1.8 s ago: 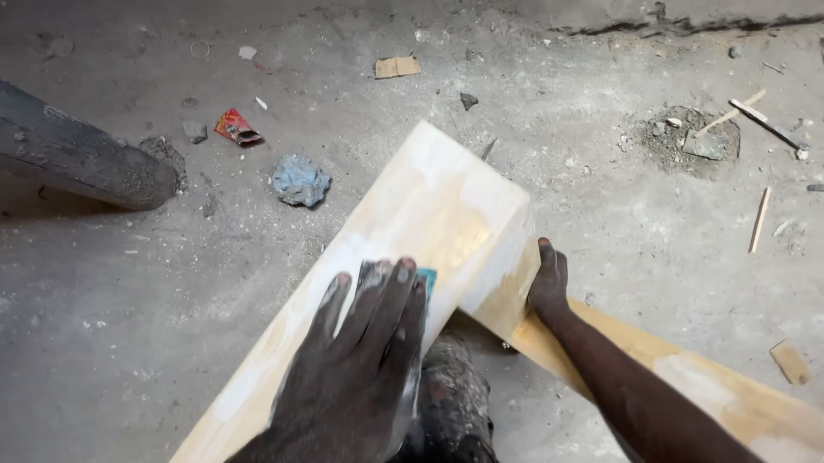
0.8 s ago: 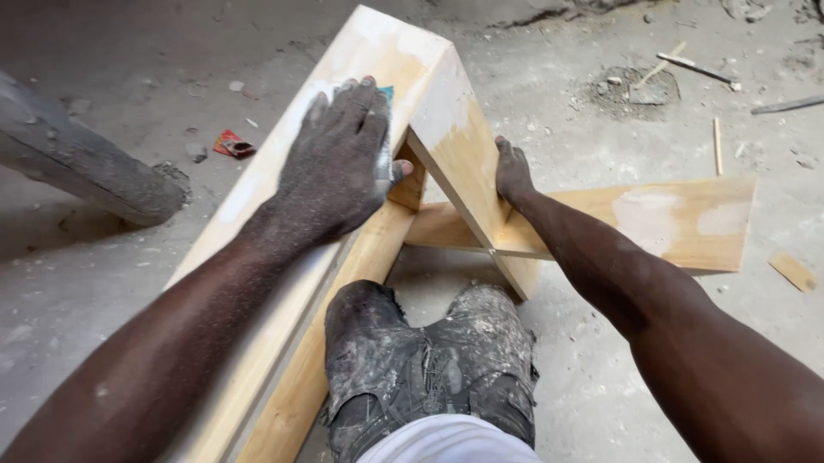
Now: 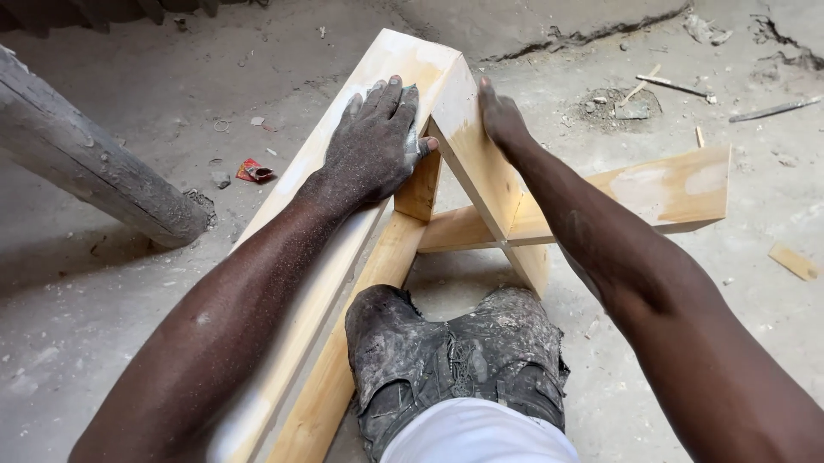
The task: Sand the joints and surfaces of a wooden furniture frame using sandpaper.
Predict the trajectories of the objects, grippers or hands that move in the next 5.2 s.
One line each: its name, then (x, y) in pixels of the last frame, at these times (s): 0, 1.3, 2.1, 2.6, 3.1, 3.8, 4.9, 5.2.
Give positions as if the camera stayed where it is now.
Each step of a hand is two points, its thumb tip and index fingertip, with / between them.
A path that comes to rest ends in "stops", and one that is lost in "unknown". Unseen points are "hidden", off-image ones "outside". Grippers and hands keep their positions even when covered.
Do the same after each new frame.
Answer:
blue-green sandpaper piece: (407, 118) (420, 117) (406, 138) (447, 85) (453, 66) (450, 67) (423, 97) (450, 45)
wooden furniture frame: (444, 161) (446, 150) (435, 161) (440, 164) (435, 156) (427, 154) (437, 165) (431, 154)
left hand: (436, 140)/(407, 85) (450, 165)/(423, 98) (438, 180)/(415, 104) (474, 92)/(442, 76) (480, 87)/(454, 40) (477, 83)/(454, 34) (449, 141)/(427, 75) (476, 67)/(453, 23)
right hand: (486, 77)/(479, 121) (485, 80)/(483, 120) (497, 112)/(495, 147) (491, 107)/(484, 135) (490, 109)/(487, 142) (484, 109)/(477, 139) (491, 112)/(489, 146) (483, 107)/(478, 138)

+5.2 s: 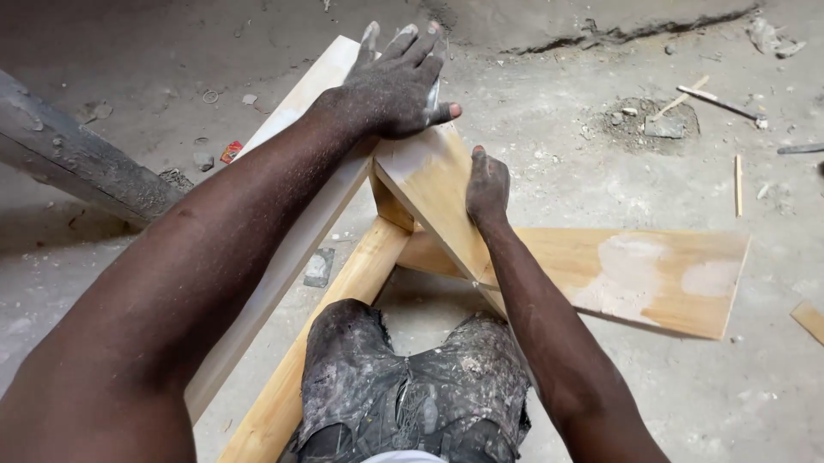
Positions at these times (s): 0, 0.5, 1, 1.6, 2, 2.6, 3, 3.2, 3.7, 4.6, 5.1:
blue-green sandpaper piece: (431, 80) (420, 107) (359, 181) (369, 167) (436, 81) (436, 68) (374, 151) (442, 74) (385, 139) (438, 70) (413, 100)
wooden furniture frame: (412, 193) (417, 205) (413, 211) (416, 205) (412, 192) (411, 197) (416, 206) (413, 203) (423, 213) (406, 205) (422, 209)
left hand: (459, 113)/(441, 50) (452, 139)/(435, 64) (386, 246)/(369, 150) (395, 227)/(381, 135) (462, 104)/(439, 52) (463, 97)/(440, 37) (395, 212)/(380, 121) (469, 102)/(452, 46) (409, 195)/(389, 111) (458, 109)/(441, 38) (429, 153)/(415, 74)
right hand: (477, 146)/(469, 178) (485, 153)/(472, 187) (487, 160)/(477, 192) (486, 155)/(478, 192) (482, 144)/(476, 180) (482, 146)/(481, 182) (488, 152)/(481, 189) (485, 151)/(481, 188) (486, 153)/(478, 189) (479, 150)/(468, 179) (484, 146)/(467, 164)

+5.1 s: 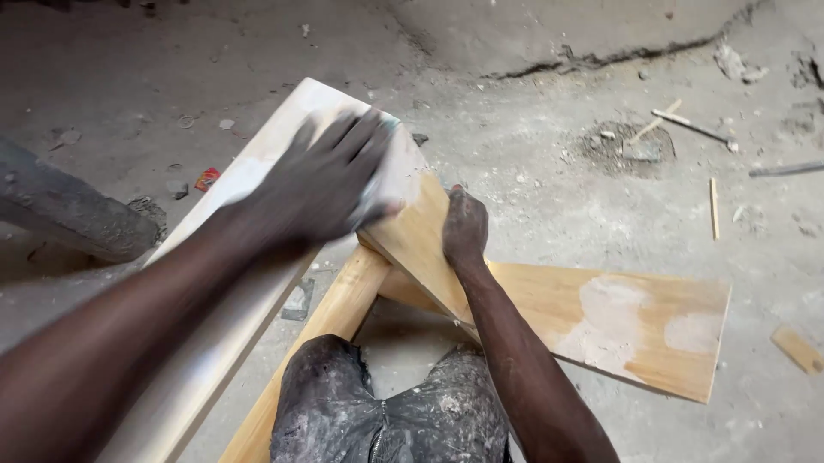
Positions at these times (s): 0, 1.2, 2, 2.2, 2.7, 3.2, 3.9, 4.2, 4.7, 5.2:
blue-green sandpaper piece: (380, 154) (301, 231) (328, 190) (380, 120) (350, 147) (321, 200) (336, 175) (387, 103) (379, 105) (231, 220)
wooden furniture frame: (399, 251) (379, 240) (393, 255) (381, 247) (387, 247) (385, 238) (396, 248) (386, 235) (376, 235) (379, 254)
left hand: (399, 208)/(381, 127) (326, 298)/(309, 197) (362, 244)/(336, 151) (409, 149)/(385, 91) (376, 187)/(359, 113) (344, 258)/(325, 174) (360, 229)/(343, 145) (410, 127)/(389, 75) (407, 122)/(384, 78) (260, 273)/(245, 182)
right hand: (458, 186)/(443, 202) (447, 185)/(442, 217) (449, 194)/(442, 224) (443, 191)/(442, 223) (449, 189)/(443, 222) (451, 186)/(446, 220) (451, 190)/(445, 221) (450, 182)/(445, 216) (440, 180)/(443, 212) (440, 197)/(434, 229)

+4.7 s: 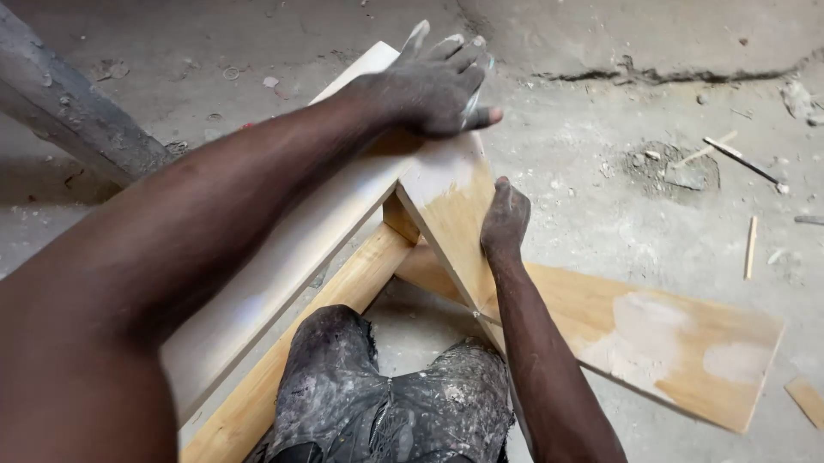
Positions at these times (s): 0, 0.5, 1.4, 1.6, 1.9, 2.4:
blue-green sandpaper piece: (474, 90) (323, 173) (385, 78) (361, 97) (350, 120) (312, 154)
wooden furniture frame: (427, 219) (427, 238) (428, 225) (430, 215) (429, 230) (430, 224)
left hand: (502, 113)/(483, 64) (344, 230)/(338, 138) (420, 100)/(397, 65) (390, 128)/(375, 80) (373, 154)/(364, 87) (337, 196)/(328, 129)
right hand: (504, 179)/(499, 211) (502, 195)/(486, 225) (498, 182)/(491, 215) (501, 174)/(492, 208) (499, 192)/(485, 224) (502, 188)/(487, 210)

